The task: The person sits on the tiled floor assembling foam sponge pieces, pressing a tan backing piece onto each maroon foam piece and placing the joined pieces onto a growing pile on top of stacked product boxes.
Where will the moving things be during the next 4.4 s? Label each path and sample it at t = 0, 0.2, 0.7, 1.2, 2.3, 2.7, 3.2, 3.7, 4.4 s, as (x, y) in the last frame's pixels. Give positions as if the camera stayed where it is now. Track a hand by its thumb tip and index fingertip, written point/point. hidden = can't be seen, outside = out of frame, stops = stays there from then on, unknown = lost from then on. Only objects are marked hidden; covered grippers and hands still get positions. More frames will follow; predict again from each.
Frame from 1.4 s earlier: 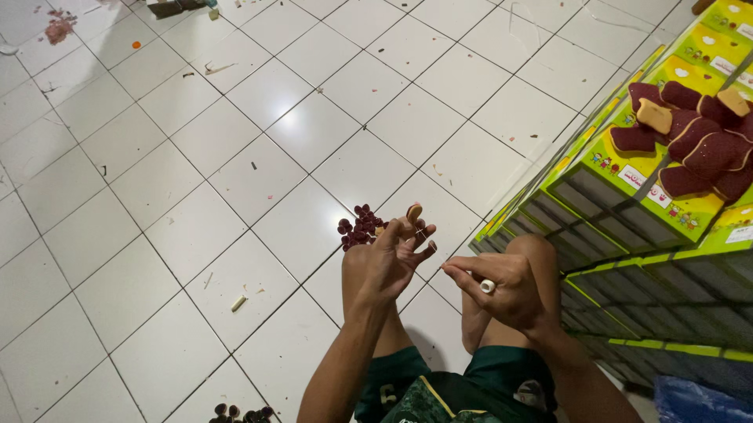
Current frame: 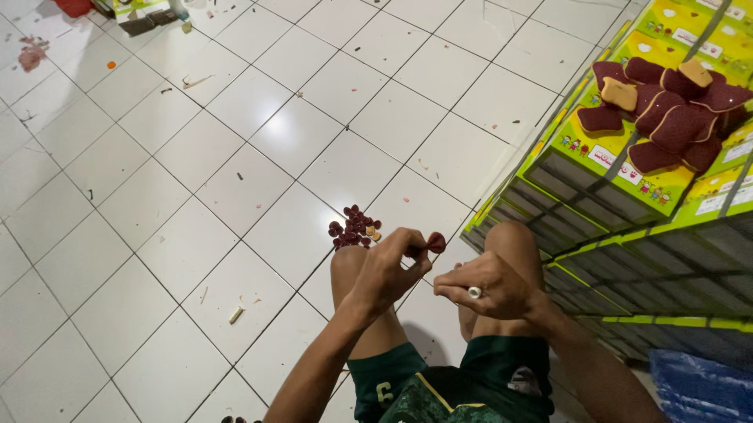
white glue tube: (473, 291) (473, 250) (464, 225) (444, 251) (447, 248) (482, 245) (463, 250) (457, 242) (449, 250)
small maroon foam bow: (429, 244) (453, 275) (444, 309) hidden (416, 231) (430, 235) (396, 220) (423, 256) (416, 245)
left hand: (436, 262)/(428, 248) (439, 280)/(435, 267) (441, 324)/(452, 260) (420, 256)/(413, 215) (416, 239)/(401, 233) (428, 245)/(410, 241) (397, 232)/(383, 212) (417, 250)/(419, 240) (421, 255)/(416, 241)
right hand: (442, 282)/(439, 278) (445, 253)/(443, 246) (447, 222)/(450, 236) (433, 256)/(433, 238) (459, 254)/(443, 247) (468, 237)/(454, 220) (436, 248)/(429, 244) (430, 243)/(424, 239) (427, 246)/(418, 230)

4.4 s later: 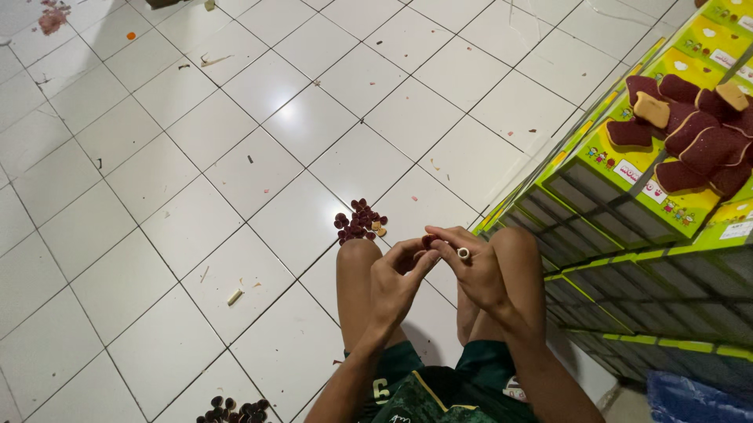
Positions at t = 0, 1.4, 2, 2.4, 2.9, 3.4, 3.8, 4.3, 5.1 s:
white glue tube: (460, 253) (457, 229) (461, 225) (484, 246) (612, 272) (569, 284) (540, 277) (517, 261) (509, 259)
small maroon foam bow: (427, 244) (355, 234) hidden hidden hidden hidden hidden hidden hidden
maroon foam piece with tan backing: (629, 134) (629, 134) (629, 134) (644, 134) (595, 227) (524, 248) (488, 249) (478, 248) (473, 242)
left hand: (432, 255)/(427, 241) (362, 228)/(353, 229) (420, 171)/(417, 159) (641, 146)/(622, 126) (571, 228)/(587, 202) (495, 263)/(501, 243) (475, 259)/(461, 242) (466, 251)/(439, 231) (463, 250)/(467, 240)
right hand: (438, 246)/(430, 230) (434, 229)/(434, 224) (441, 223)/(443, 220) (467, 235)/(473, 237) (586, 252)/(600, 230) (530, 264)/(534, 250) (501, 257)/(506, 247) (487, 257)/(493, 236) (481, 246)/(471, 238)

